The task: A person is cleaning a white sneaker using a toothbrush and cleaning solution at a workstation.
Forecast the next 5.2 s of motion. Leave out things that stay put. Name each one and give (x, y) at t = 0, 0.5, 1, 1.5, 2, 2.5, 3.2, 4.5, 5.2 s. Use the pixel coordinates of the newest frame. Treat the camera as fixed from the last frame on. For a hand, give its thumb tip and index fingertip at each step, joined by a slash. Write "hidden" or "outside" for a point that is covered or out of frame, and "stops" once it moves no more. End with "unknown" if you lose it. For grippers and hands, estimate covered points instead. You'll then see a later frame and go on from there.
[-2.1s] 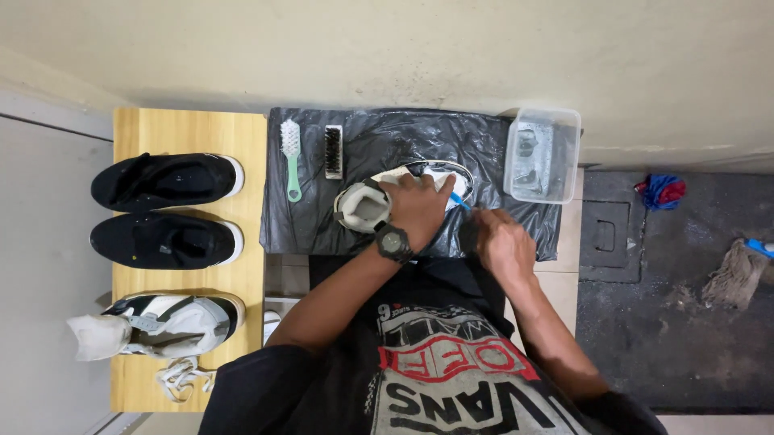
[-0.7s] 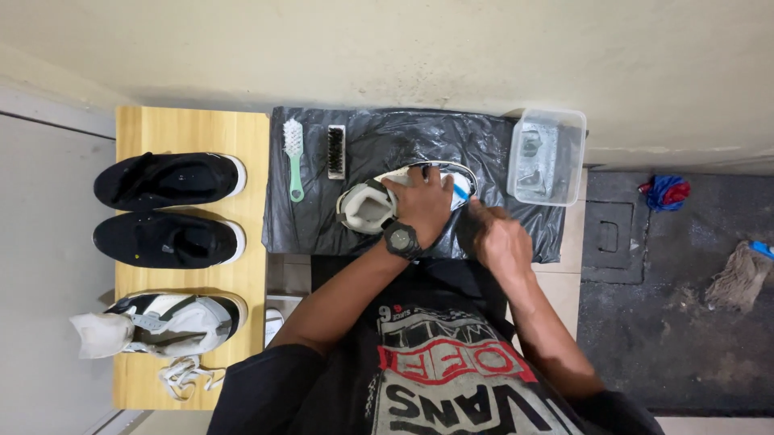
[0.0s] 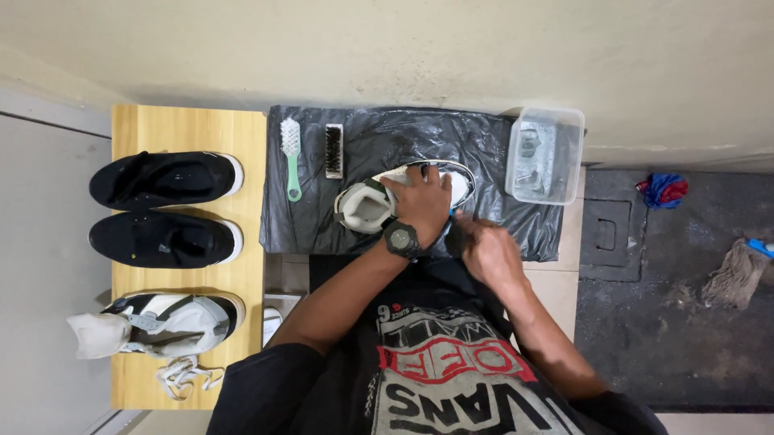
blue toothbrush: (452, 214) (462, 198) (462, 199) (451, 214) (466, 190) (450, 211) (468, 189) (466, 189) (448, 211)
left hand: (456, 176)/(435, 174) (448, 185)/(439, 176) (438, 172)/(431, 179) stops
right hand: (469, 236)/(451, 217) (483, 228)/(465, 204) (482, 233)/(466, 206) (468, 234)/(454, 216) (489, 218)/(473, 193) (469, 236)/(454, 216) (486, 218)/(472, 195) (487, 216)/(472, 196) (468, 232)/(453, 215)

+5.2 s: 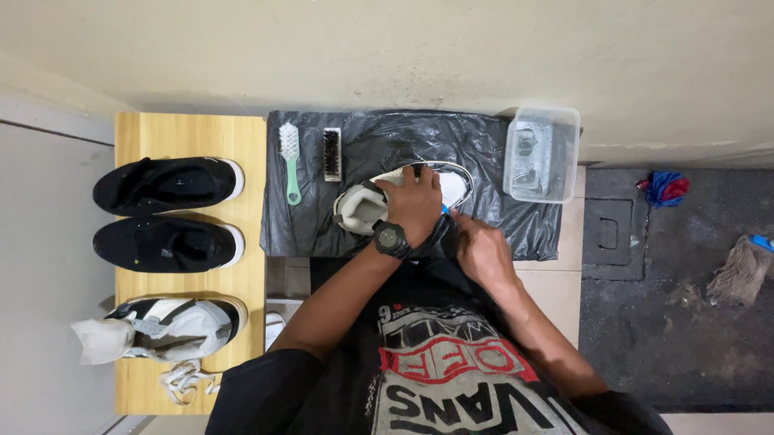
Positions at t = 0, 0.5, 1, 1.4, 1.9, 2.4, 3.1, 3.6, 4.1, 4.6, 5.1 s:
blue toothbrush: (446, 211) (463, 190) (445, 212) (452, 204) (466, 192) (446, 213) (464, 191) (442, 213) (468, 201) (445, 215) (463, 196)
right hand: (466, 231)/(451, 216) (485, 217)/(470, 196) (464, 237)/(450, 217) (474, 230)/(458, 210) (486, 223)/(474, 196) (463, 237)/(449, 217) (488, 223)/(472, 196) (460, 245)/(445, 216) (478, 221)/(472, 205) (450, 227)/(443, 219) (471, 216)/(464, 207)

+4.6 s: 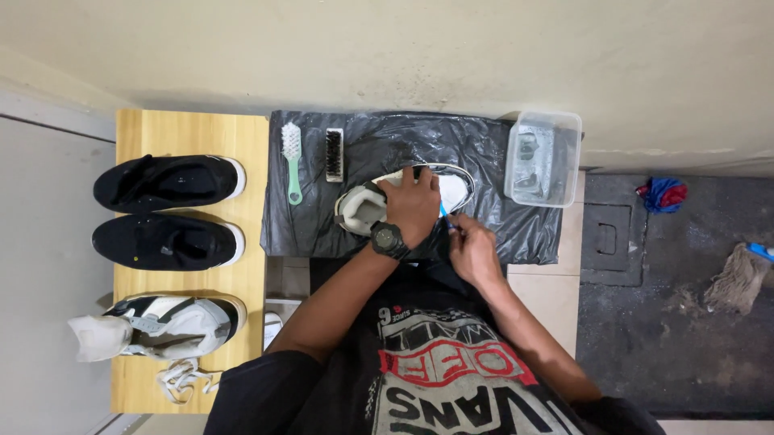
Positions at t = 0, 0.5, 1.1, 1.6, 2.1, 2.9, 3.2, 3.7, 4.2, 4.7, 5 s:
blue toothbrush: (446, 217) (464, 198) (446, 202) (447, 197) (456, 189) (455, 191) (466, 189) (437, 191) (465, 192) (438, 191) (446, 192)
left hand: (432, 180)/(430, 177) (430, 180)/(427, 180) (431, 179)/(426, 179) (425, 179)/(418, 180) (423, 180)/(420, 181) (423, 184)/(421, 193) (421, 186)/(419, 195) (419, 182)/(420, 191) (422, 179)/(424, 179) stops
right hand: (451, 230)/(444, 221) (472, 218)/(465, 210) (455, 224)/(449, 214) (457, 217)/(452, 211) (464, 210)/(458, 202) (468, 210)/(463, 203) (476, 207)/(472, 198) (447, 207)/(443, 206) (473, 212)/(470, 208) (448, 207)/(444, 206) (457, 210)/(455, 208)

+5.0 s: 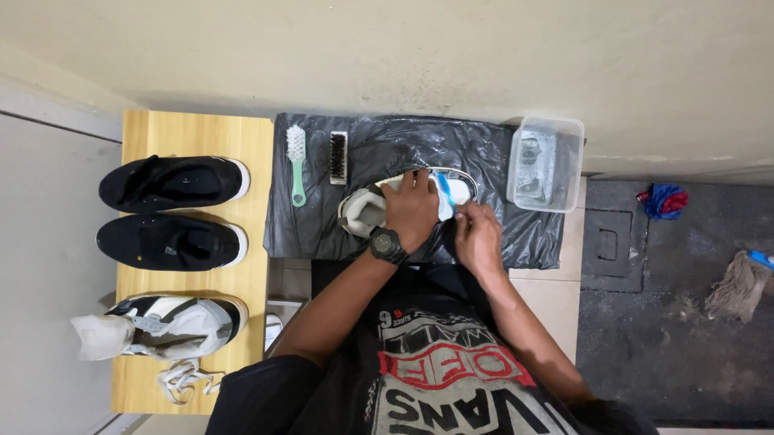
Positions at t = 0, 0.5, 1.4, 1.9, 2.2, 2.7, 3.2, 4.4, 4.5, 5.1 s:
blue toothbrush: (449, 196) (472, 201) (469, 205) (445, 210) (445, 207) (473, 206) (447, 217) (452, 228) (456, 226) (478, 207)
left hand: (426, 183)/(425, 182) (433, 191)/(433, 188) (425, 187)/(428, 187) (425, 185)/(423, 183) (425, 185)/(422, 182) (433, 190)/(433, 190) (431, 187)/(429, 186) (435, 196)/(438, 190) stops
right hand: (460, 213)/(458, 211) (481, 222)/(478, 217) (481, 225)/(479, 225) (455, 225)/(451, 223) (456, 222)/(452, 217) (483, 227)/(479, 222) (458, 231)/(453, 229) (466, 242)/(461, 238) (472, 241)/(467, 237) (492, 225)/(485, 218)

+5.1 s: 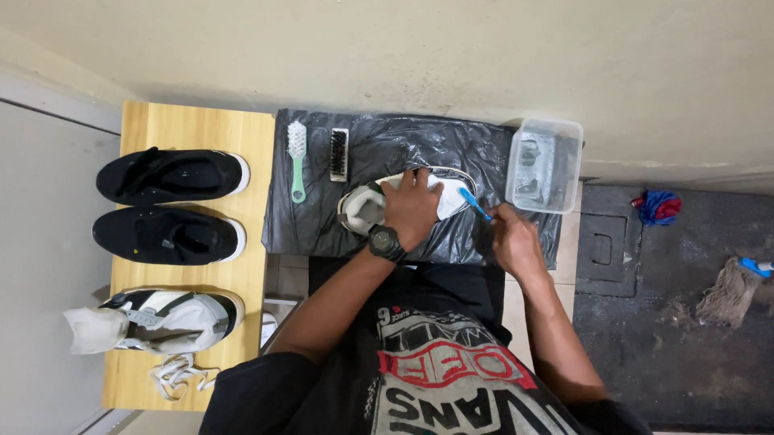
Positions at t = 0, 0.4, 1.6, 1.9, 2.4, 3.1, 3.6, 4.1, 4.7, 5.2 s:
blue toothbrush: (478, 207) (453, 235) (453, 229) (458, 222) (476, 199) (462, 209) (460, 203) (457, 206) (453, 202) (455, 195)
left hand: (436, 190)/(439, 188) (436, 190)/(440, 187) (434, 192)/(438, 184) (435, 189)/(435, 183) (430, 182)/(430, 179) (426, 182)/(427, 179) (423, 183)/(425, 177) (425, 182)/(423, 180) (422, 189)/(420, 193) (419, 190)/(419, 196)
right hand: (492, 225)/(485, 218) (465, 250)/(458, 243) (468, 245)/(460, 240) (476, 240)/(466, 234) (496, 229)/(486, 212) (480, 242)/(473, 222) (483, 228)/(471, 217) (479, 226)/(469, 217) (476, 217)/(465, 216) (470, 203)/(466, 198)

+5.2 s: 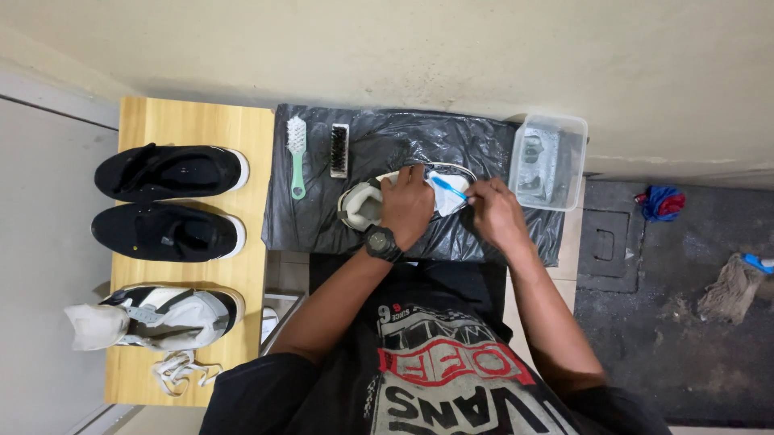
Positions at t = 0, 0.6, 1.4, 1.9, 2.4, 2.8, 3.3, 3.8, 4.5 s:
blue toothbrush: (455, 191) (446, 191) (440, 176) (455, 197) (431, 176) (433, 181) (454, 198) (440, 190) (444, 207)
left hand: (418, 186)/(419, 192) (417, 183)/(416, 192) (418, 188)/(412, 188) (424, 204)/(412, 182) (425, 210)/(411, 182) (425, 217)/(412, 184) stops
right hand: (470, 199)/(466, 194) (461, 205)/(460, 205) (459, 190)/(458, 190) (470, 205)/(468, 204) (446, 188)/(443, 183) (452, 194)/(450, 193) (470, 213)/(466, 212) (456, 205)/(452, 204) (463, 223)/(461, 224)

